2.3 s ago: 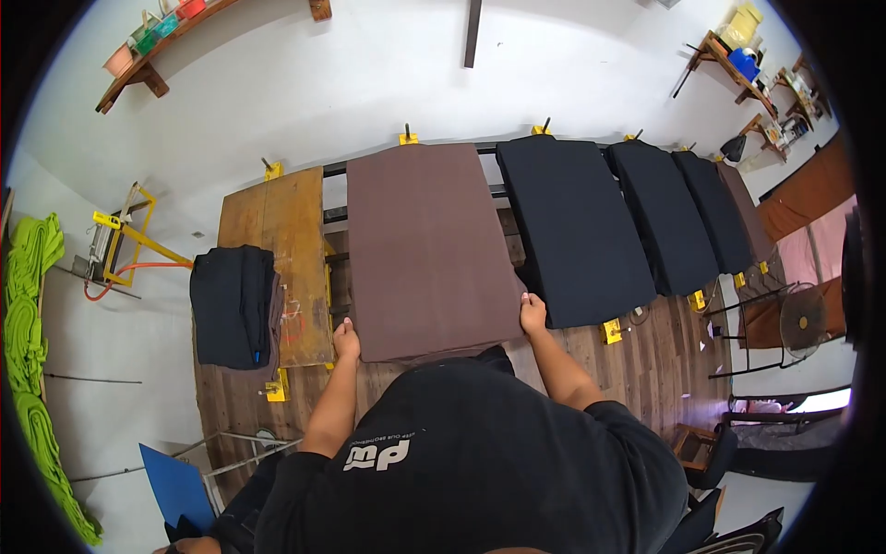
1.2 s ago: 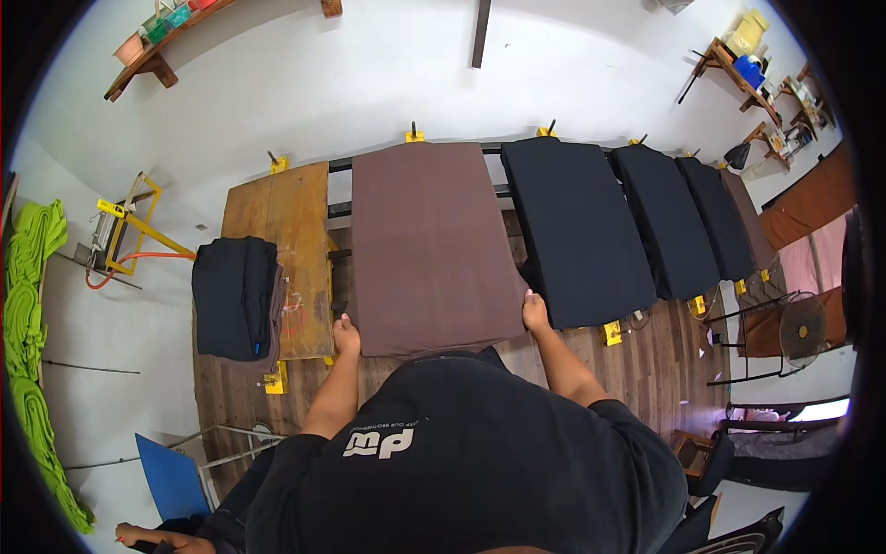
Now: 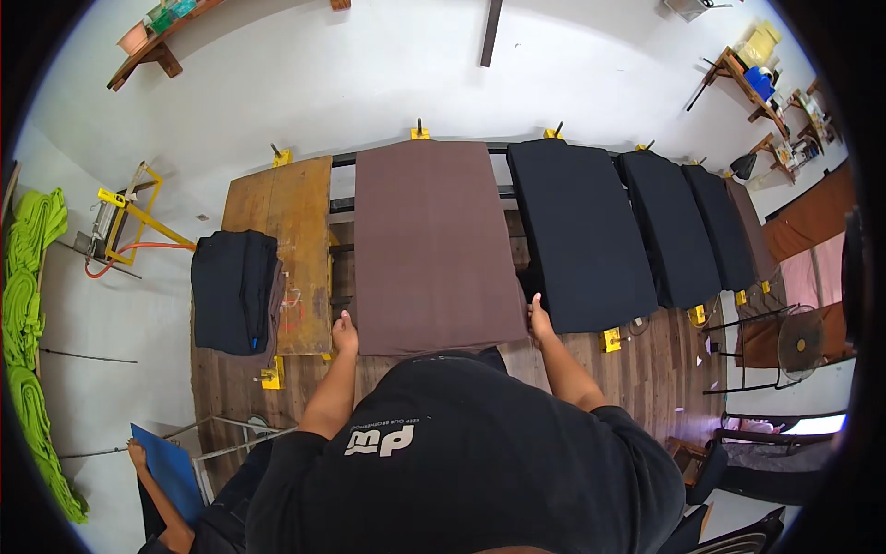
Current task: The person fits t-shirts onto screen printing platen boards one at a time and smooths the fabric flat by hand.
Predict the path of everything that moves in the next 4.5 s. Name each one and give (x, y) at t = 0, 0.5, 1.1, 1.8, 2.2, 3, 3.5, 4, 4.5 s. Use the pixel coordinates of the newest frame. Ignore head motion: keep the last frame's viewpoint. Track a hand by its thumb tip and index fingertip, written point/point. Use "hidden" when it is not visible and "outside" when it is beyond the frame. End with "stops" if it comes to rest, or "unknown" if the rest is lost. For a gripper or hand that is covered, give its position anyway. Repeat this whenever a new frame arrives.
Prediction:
brown t-shirt: (435, 247) (434, 248) (435, 247) (435, 247) (435, 248) (433, 240) (430, 222) (428, 213) (424, 203)
left hand: (343, 310)/(352, 320) (405, 360)/(408, 364) (404, 356)/(399, 363) (416, 352)/(420, 364) (419, 357)/(423, 371) (434, 309)/(423, 280) (440, 303)/(431, 270) (421, 157)/(407, 137) (354, 158)/(346, 153)
right hand: (535, 294)/(520, 306) (482, 352)/(478, 354) (476, 350)/(475, 347) (465, 349)/(461, 349) (465, 353)/(462, 353) (447, 308)/(459, 277) (451, 302)/(455, 271) (434, 155)/(438, 137) (479, 158)/(491, 144)

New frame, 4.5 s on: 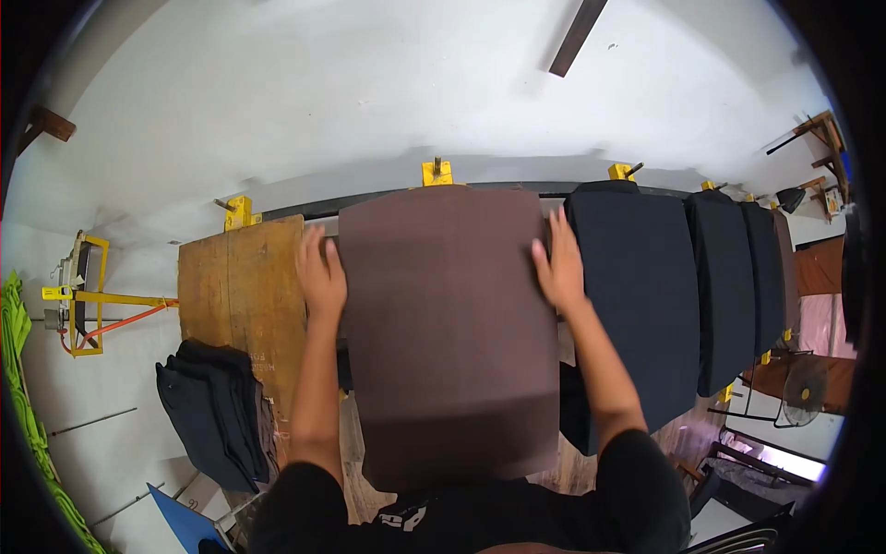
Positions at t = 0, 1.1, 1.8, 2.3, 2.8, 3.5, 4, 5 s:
brown t-shirt: (450, 332) (451, 330) (451, 327) (451, 328) (451, 332) (470, 367) (479, 365) (479, 365)
black t-shirt: (637, 302) (637, 302) (637, 302) (637, 302) (637, 302) (637, 302) (617, 310) (599, 300)
left hand: (333, 244)/(320, 228) (345, 328)/(366, 328) (355, 331)/(370, 336) (365, 340)/(377, 347) (331, 349)/(355, 345) (435, 443)/(401, 421) (587, 422)/(585, 415) (576, 404)/(575, 395)

